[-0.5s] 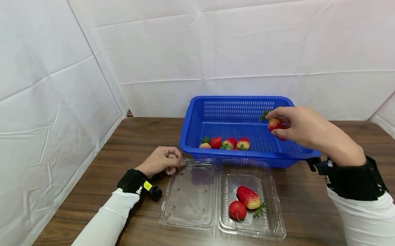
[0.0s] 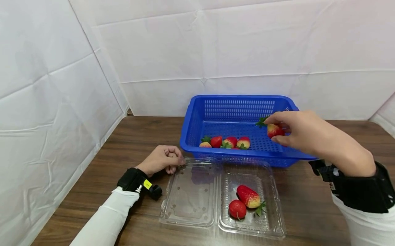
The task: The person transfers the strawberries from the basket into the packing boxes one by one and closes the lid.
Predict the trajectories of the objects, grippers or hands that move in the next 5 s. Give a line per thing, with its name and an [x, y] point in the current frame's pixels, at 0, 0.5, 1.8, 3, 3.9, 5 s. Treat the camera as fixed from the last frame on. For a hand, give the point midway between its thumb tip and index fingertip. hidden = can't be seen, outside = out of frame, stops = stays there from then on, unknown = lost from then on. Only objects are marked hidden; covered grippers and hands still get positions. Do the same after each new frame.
red and yellow strawberry with green leaves: [275, 131] [264, 145] [240, 180] [233, 187] [233, 188] [236, 190]
right hand: [268, 133] [257, 149] [237, 182] [233, 190] [231, 188] [245, 143]

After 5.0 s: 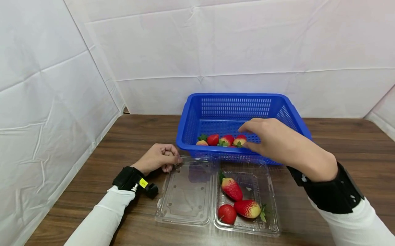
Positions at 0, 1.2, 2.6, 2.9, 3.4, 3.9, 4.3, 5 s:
right hand: [241, 141] [245, 140] [244, 145] [243, 147] [244, 149] [244, 150] [244, 149] [244, 146]

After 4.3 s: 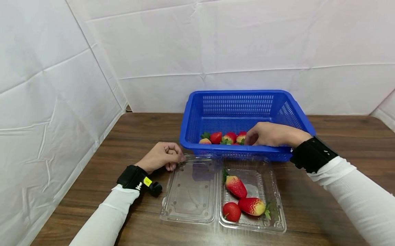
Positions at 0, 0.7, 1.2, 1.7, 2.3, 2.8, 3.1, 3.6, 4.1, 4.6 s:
red and yellow leafless strawberry: hidden [250, 144] [249, 141] [250, 139] [251, 136] [254, 133] [257, 131] [257, 129] [255, 133] [252, 141]
right hand: [247, 147] [247, 144] [246, 141] [247, 139] [247, 136] [250, 135] [253, 133] [251, 132] [249, 136] [246, 145]

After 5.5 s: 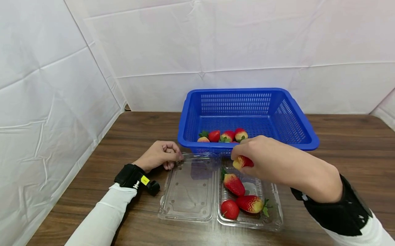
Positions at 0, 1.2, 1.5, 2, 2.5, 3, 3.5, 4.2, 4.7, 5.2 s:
red and yellow leafless strawberry: [243, 163] [247, 184] [247, 187] [246, 189] [246, 189] [245, 190] [244, 189] [245, 188] [251, 190] [251, 190]
right hand: [236, 168] [243, 187] [245, 188] [245, 190] [245, 188] [244, 189] [244, 189] [242, 187] [232, 173] [235, 150]

